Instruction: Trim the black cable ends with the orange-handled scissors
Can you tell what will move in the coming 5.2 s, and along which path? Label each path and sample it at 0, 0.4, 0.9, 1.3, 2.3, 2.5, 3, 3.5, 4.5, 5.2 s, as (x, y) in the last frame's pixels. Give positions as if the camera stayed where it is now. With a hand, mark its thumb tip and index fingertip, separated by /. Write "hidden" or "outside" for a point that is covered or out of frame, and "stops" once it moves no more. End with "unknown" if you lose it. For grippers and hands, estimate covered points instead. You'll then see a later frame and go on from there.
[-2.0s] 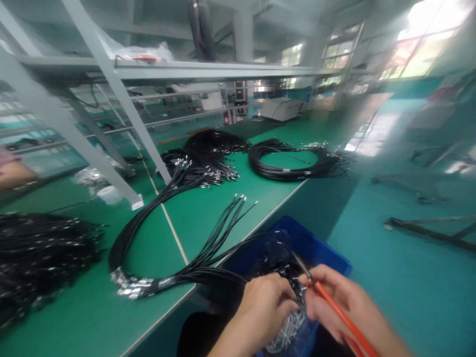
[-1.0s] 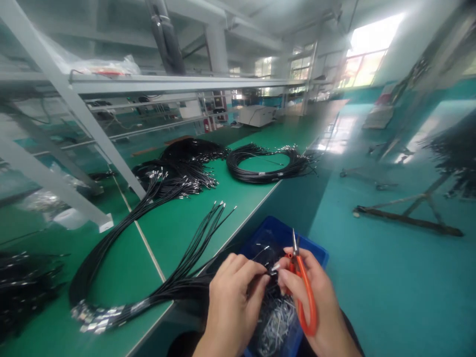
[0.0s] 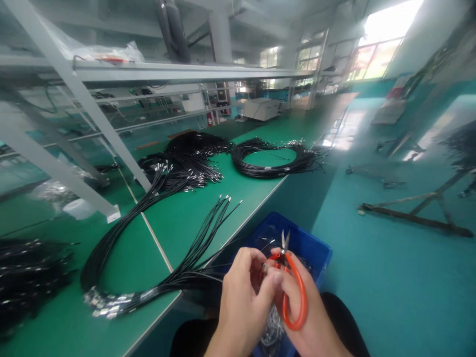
orange-handled scissors: (289, 275) (289, 276) (286, 271) (285, 271) (295, 282) (294, 306) (285, 265) (274, 274) (277, 297) (282, 298)
black cable: (265, 270) (263, 270) (261, 263) (261, 265) (267, 268) (262, 267) (263, 268) (260, 268) (256, 264) (256, 264)
left hand: (273, 271)/(267, 274) (265, 263)/(265, 271) (250, 266)/(261, 265) (263, 274)/(267, 280) (263, 271)/(267, 278) (261, 266)/(260, 272) (262, 270)/(261, 274) (259, 269)/(259, 272) (257, 264)/(256, 264) (257, 263)/(256, 263)
right hand: (273, 263)/(275, 255) (272, 265)/(275, 258) (270, 260)/(272, 252) (271, 259)/(271, 253) (275, 268)/(285, 255) (277, 283)/(281, 271) (264, 256)/(273, 240) (266, 266)/(268, 252) (253, 292)/(260, 285) (260, 297)/(264, 296)

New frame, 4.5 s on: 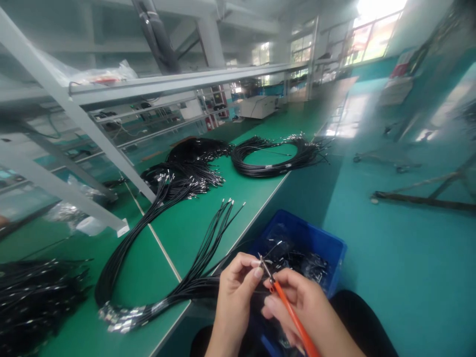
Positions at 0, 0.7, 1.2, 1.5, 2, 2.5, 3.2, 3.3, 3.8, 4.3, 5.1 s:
orange-handled scissors: (286, 303) (292, 304) (292, 303) (295, 276) (287, 277) (288, 280) (301, 292) (298, 286) (293, 286) (298, 311) (298, 312)
black cable: (262, 270) (262, 269) (264, 265) (272, 267) (267, 269) (271, 271) (264, 275) (266, 276) (263, 278) (255, 276) (259, 274)
left hand: (262, 269)/(261, 270) (263, 268)/(262, 268) (265, 266)/(265, 270) (268, 271)/(271, 275) (269, 272)/(271, 281) (269, 277)/(273, 285) (259, 271)/(260, 279) (262, 275)/(262, 282) (260, 277)/(259, 286) (256, 277)/(253, 282) (258, 275)/(259, 279)
right hand: (260, 299)/(268, 291) (267, 305)/(272, 303) (272, 308)/(278, 304) (278, 266)/(286, 249) (266, 269)/(278, 251) (275, 269)/(280, 254) (277, 292)/(280, 272) (272, 277)/(280, 258) (266, 279)/(275, 257) (282, 320)/(274, 316) (277, 323)/(280, 312)

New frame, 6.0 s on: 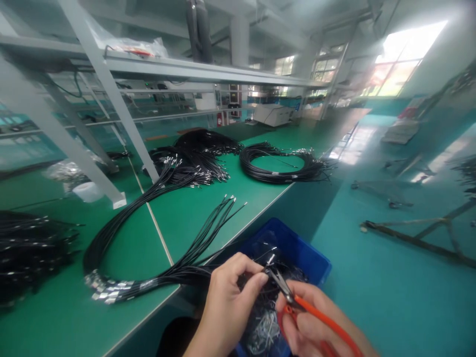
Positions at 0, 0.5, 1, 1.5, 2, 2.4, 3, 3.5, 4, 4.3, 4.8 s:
orange-handled scissors: (306, 312) (300, 307) (324, 296) (340, 277) (317, 280) (306, 275) (302, 273) (288, 279) (288, 278) (285, 276) (285, 275)
black cable: (266, 271) (265, 271) (227, 284) hidden hidden hidden hidden hidden hidden hidden hidden
black cable: hidden hidden hidden (235, 237) (285, 276) (278, 271) (277, 272) (272, 270) (269, 270) (259, 264) (264, 268)
left hand: (262, 273)/(264, 284) (263, 275)/(264, 286) (271, 295)/(272, 297) (232, 241)/(235, 238) (273, 276)/(288, 274) (273, 273)/(277, 279) (277, 278)/(280, 283) (274, 268)/(273, 279) (271, 270)/(267, 274) (251, 266)/(260, 261) (265, 273)/(265, 277)
right hand: (296, 320)/(281, 302) (287, 302)/(274, 302) (300, 281)/(299, 271) (313, 263)/(319, 248) (299, 264)/(302, 254) (286, 264)/(294, 249) (285, 261)/(292, 249) (273, 268)/(277, 257) (275, 270)/(278, 259) (274, 263)/(278, 256) (273, 261)/(275, 254)

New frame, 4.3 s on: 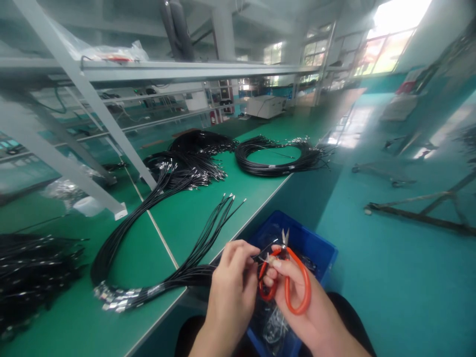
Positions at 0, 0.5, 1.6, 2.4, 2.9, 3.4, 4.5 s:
orange-handled scissors: (286, 269) (286, 268) (277, 279) (281, 291) (290, 292) (285, 289) (284, 270)
left hand: (252, 263)/(260, 257) (266, 268)/(267, 272) (258, 258)/(255, 263) (259, 258)/(262, 260) (259, 257)/(265, 255) (261, 258)/(265, 261) (264, 264)/(269, 270)
right hand: (274, 258)/(277, 250) (273, 256)/(275, 248) (274, 274)/(271, 261) (258, 286)/(262, 280) (274, 292)/(270, 291) (266, 283)/(269, 286) (267, 259)/(276, 245)

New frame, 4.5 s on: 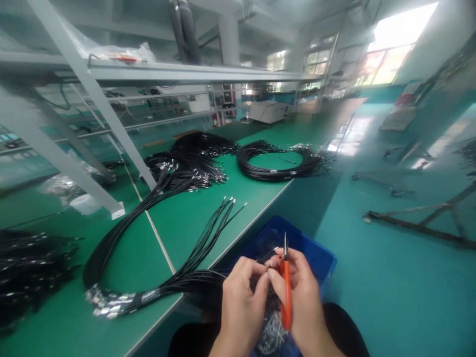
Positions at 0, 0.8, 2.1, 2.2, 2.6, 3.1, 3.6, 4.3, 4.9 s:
orange-handled scissors: (286, 280) (305, 278) (319, 270) (320, 276) (310, 263) (294, 272) (293, 273) (289, 271) (289, 270)
black cable: hidden (212, 234) (283, 258) (283, 269) (282, 268) (275, 261) (270, 264) (263, 260) (264, 260)
left hand: (265, 272)/(270, 279) (220, 248)/(221, 247) (275, 269)/(284, 266) (276, 271)/(285, 274) (279, 270)/(286, 275) (279, 262)/(275, 267) (273, 265)/(268, 273) (255, 259)/(259, 246) (252, 264)/(265, 261)
right hand: (269, 267)/(278, 253) (290, 266)/(298, 255) (298, 256)/(302, 242) (297, 260)/(303, 244) (291, 250)/(299, 238) (276, 258)/(281, 248) (277, 262)/(276, 251) (276, 257)/(278, 248) (273, 255)/(275, 247)

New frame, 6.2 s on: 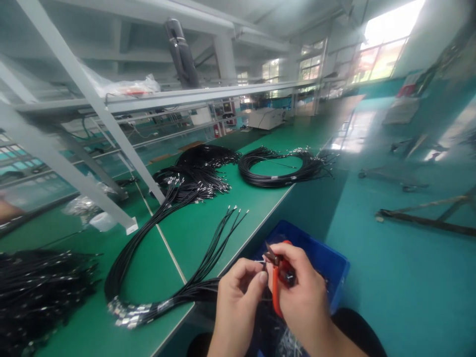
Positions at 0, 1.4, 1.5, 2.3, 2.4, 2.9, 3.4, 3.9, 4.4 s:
orange-handled scissors: (277, 275) (289, 300) (296, 301) (290, 300) (291, 309) (310, 280) (316, 296) (307, 301) (298, 275)
black cable: (264, 267) (264, 264) (262, 262) (266, 261) (267, 260) (284, 274) (272, 267) (268, 267) (274, 270)
left hand: (270, 273)/(269, 277) (264, 269)/(265, 269) (262, 267)/(264, 267) (266, 265)/(269, 269) (266, 265)/(270, 267) (280, 277)/(284, 285) (268, 268)/(266, 275) (268, 269)/(264, 274) (274, 273)/(274, 285)
right hand: (270, 269)/(269, 251) (265, 295)/(270, 293) (271, 299)/(274, 295) (268, 302)/(274, 299) (272, 315)/(279, 304) (285, 264)/(295, 254) (302, 303)/(288, 285) (291, 302)/(282, 299) (276, 260)/(288, 249)

